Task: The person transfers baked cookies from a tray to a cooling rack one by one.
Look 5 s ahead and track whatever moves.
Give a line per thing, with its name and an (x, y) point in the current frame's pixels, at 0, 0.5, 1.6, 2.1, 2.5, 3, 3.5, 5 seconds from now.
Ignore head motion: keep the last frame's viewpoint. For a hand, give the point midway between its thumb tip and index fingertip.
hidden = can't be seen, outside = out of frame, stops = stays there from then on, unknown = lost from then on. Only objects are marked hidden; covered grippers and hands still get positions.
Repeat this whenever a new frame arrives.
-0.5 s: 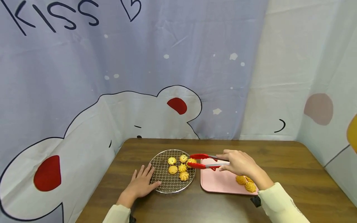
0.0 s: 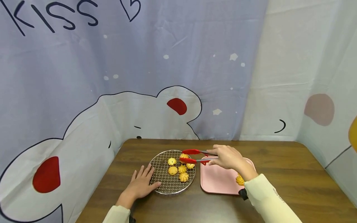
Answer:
red-tipped metal tongs: (206, 157) (197, 153) (193, 152) (194, 151) (195, 150) (205, 149) (217, 153) (253, 168)
golden swirl cookie: (184, 157) (177, 154) stops
right hand: (205, 158) (196, 153) (190, 152) (190, 152) (193, 150) (204, 151) (217, 153) (253, 170)

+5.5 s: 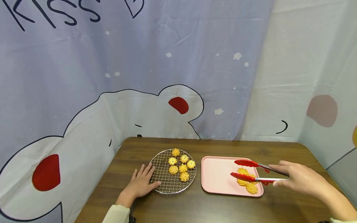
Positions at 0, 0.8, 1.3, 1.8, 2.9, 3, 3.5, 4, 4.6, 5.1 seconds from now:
red-tipped metal tongs: (265, 173) (279, 179) (283, 181) (285, 182) (281, 188) (281, 187) (279, 188) (280, 188) (272, 184) (263, 182)
golden swirl cookie: (252, 189) (252, 189) (252, 189) (252, 189) (252, 189) (252, 189) (251, 186) (252, 185) (244, 181) (234, 179)
right hand: (265, 176) (280, 180) (285, 181) (286, 182) (283, 186) (282, 186) (281, 187) (283, 188) (274, 185) (264, 183)

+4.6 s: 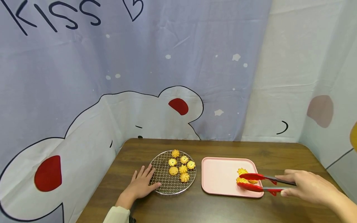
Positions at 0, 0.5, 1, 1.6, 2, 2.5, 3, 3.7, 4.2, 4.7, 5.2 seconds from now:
red-tipped metal tongs: (272, 185) (262, 182) (253, 179) (240, 176) (233, 174) (223, 173) (213, 172) (201, 174) (198, 176) stops
golden swirl cookie: (243, 181) (234, 180) (226, 178) (214, 176) (207, 175) (198, 175) (188, 175) (176, 177) (175, 181) stops
right hand: (274, 186) (264, 184) (254, 181) (241, 178) (234, 175) (224, 174) (214, 173) (202, 175) (198, 176) stops

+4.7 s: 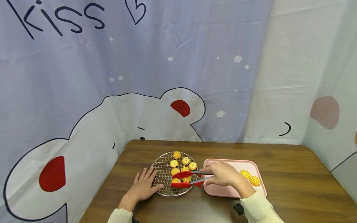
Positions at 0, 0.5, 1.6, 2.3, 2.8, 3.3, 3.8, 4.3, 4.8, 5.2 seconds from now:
red-tipped metal tongs: (200, 177) (200, 177) (230, 175) (249, 178) (260, 182) (269, 186) (273, 189) (270, 188) stops
right hand: (199, 177) (201, 177) (231, 175) (251, 179) (262, 183) (272, 189) (276, 191) (273, 190) stops

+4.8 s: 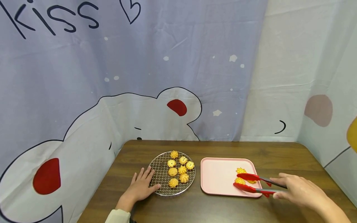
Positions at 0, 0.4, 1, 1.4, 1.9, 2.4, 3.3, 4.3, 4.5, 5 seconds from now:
red-tipped metal tongs: (265, 186) (264, 187) (252, 181) (243, 177) (234, 174) (226, 170) (209, 164) (195, 157) (190, 156) (183, 155)
golden swirl cookie: (240, 181) (238, 182) (227, 178) (219, 175) (210, 173) (203, 170) (187, 164) (174, 158) (170, 158) (165, 156)
right hand: (267, 187) (266, 188) (254, 183) (245, 179) (235, 175) (227, 172) (210, 165) (194, 158) (189, 157) (183, 156)

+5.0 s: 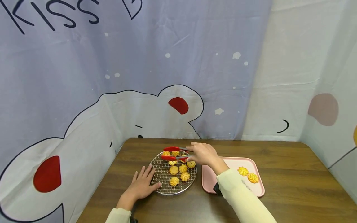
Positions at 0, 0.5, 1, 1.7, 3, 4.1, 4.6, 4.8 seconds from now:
red-tipped metal tongs: (185, 154) (182, 153) (182, 155) (189, 156) (228, 164) (256, 173) (265, 177) (267, 178)
right hand: (184, 154) (180, 154) (180, 155) (189, 156) (231, 166) (257, 176) (266, 181) (269, 182)

